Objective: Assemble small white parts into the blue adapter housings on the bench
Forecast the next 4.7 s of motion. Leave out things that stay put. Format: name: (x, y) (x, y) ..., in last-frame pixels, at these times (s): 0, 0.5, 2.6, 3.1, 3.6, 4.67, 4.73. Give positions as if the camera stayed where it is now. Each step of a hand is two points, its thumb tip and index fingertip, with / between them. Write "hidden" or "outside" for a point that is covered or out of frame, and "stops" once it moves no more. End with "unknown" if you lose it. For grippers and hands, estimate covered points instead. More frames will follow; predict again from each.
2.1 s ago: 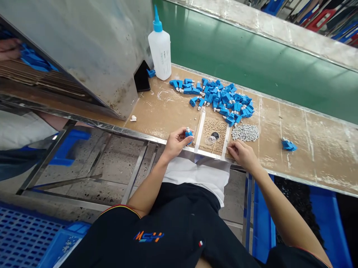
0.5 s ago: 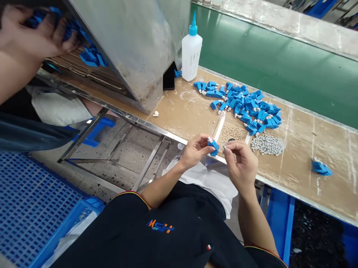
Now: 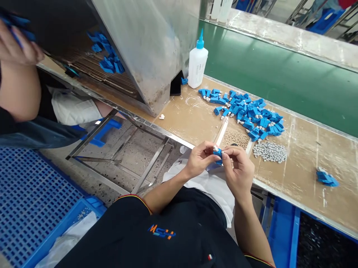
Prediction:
white squeeze bottle with blue nozzle: (197, 65) (197, 65) (203, 58) (173, 117) (204, 130) (216, 132) (216, 132)
left hand: (223, 159)/(217, 152) (220, 163)/(217, 158) (205, 75)/(196, 55) (179, 124)/(172, 109) (200, 138)/(202, 123) (212, 138)/(224, 129) (211, 138)/(224, 130)

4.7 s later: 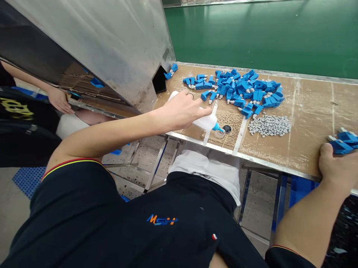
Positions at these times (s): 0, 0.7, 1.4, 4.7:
white squeeze bottle with blue nozzle: (199, 117) (198, 114) (199, 104) (177, 53)
left hand: (195, 124)/(206, 113) (197, 120)/(208, 112) (206, 106)/(211, 110) (186, 86)/(194, 81)
right hand: (310, 143)/outside (309, 143)/(355, 137) (311, 142)/outside (332, 146)/outside

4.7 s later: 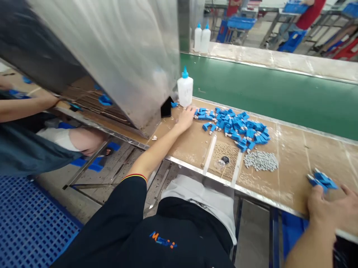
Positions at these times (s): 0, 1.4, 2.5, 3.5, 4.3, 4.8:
small white insert: hidden hidden (276, 174) (236, 167) (223, 165) (222, 163)
left hand: (189, 117)/(197, 113) (206, 152)/(201, 149) (207, 154)/(202, 151) (206, 156)/(204, 153) stops
right hand: (311, 184)/(335, 178) (279, 174)/(274, 172) (271, 175)/(278, 182) (237, 167)/(238, 171) (225, 164)/(225, 167) (224, 164)/(225, 167)

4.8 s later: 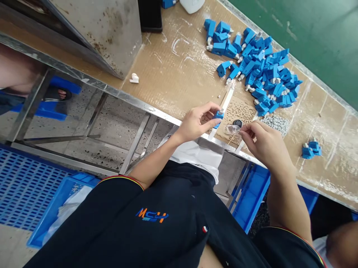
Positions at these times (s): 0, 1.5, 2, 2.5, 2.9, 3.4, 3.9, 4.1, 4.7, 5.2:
blue adapter housing: (218, 118) (229, 143) (233, 146) (225, 146) (227, 143) (226, 143) (306, 159) (316, 155) stops
blue adapter housing: (234, 73) (234, 73) (234, 73) (234, 73) (234, 73) (234, 73) (225, 85) (221, 90) (206, 110) (215, 119)
small white insert: (238, 130) (239, 143) (242, 146) hidden hidden hidden hidden hidden hidden hidden
left hand: (224, 122)/(221, 116) (236, 148)/(230, 138) (240, 153)/(236, 144) (229, 152)/(232, 146) (235, 158)/(237, 138) (228, 156)/(232, 137) (235, 80)/(238, 66) (238, 73)/(239, 71) (210, 119)/(204, 105) (223, 120)/(216, 117)
right hand: (241, 131)/(241, 135) (241, 144)/(238, 148) (243, 148)/(242, 153) (231, 150)/(231, 150) (227, 148)/(232, 149) (225, 148)/(230, 152) (305, 158)/(307, 161) (317, 155)/(321, 158) (267, 139)/(263, 140) (263, 142)/(256, 145)

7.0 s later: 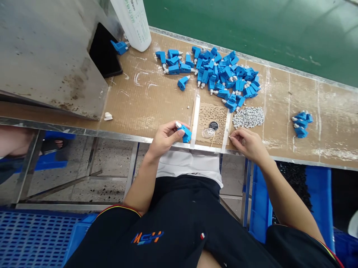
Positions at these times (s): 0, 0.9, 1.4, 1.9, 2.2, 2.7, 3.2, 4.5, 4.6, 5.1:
blue adapter housing: (184, 132) (182, 134) (182, 134) (182, 135) (182, 135) (182, 135) (183, 135) (203, 151) (203, 151) (200, 152)
small white insert: (229, 136) (214, 133) (212, 132) (213, 132) (213, 131) (214, 133) (214, 131) (209, 147) (208, 147) hidden
left hand: (186, 130)/(187, 131) (187, 132)/(188, 132) (187, 132)/(188, 132) (188, 132)/(188, 133) (188, 131)/(188, 132) (188, 133)/(188, 133) (189, 134)/(188, 134) (210, 154)/(204, 145) (209, 154)/(205, 145) (205, 157)/(205, 150)
right hand: (230, 137)/(232, 141) (218, 133)/(218, 137) (216, 132)/(217, 137) (215, 131)/(216, 136) (215, 130)/(216, 136) (216, 132)/(218, 136) (216, 130)/(218, 135) (210, 148)/(209, 152) (209, 148)/(209, 152) (206, 151)/(204, 156)

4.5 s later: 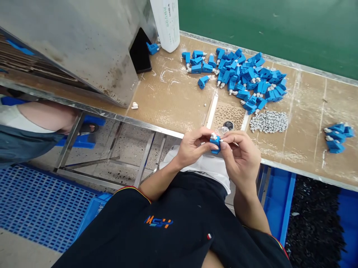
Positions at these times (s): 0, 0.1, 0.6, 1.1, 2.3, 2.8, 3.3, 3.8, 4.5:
blue adapter housing: (215, 143) (215, 143) (211, 144) (204, 152) (318, 149) (338, 147) stops
blue adapter housing: (203, 82) (203, 82) (203, 82) (203, 82) (206, 81) (192, 117) (192, 117) stops
small white insert: hidden hidden hidden hidden hidden hidden (263, 134) (260, 136) (245, 138)
left hand: (221, 147)/(216, 140) (221, 147)/(217, 139) (216, 151)/(216, 144) (205, 154)/(207, 147) (202, 86)/(204, 84) (194, 118)/(190, 116) (195, 119)/(192, 117) stops
right hand: (222, 141)/(221, 145) (221, 141)/(221, 145) (218, 145)/(215, 149) (204, 153)/(206, 150) (314, 146)/(315, 152) (268, 135)/(266, 135) (265, 137)/(262, 137) (261, 138)/(263, 142) (246, 138)/(246, 142)

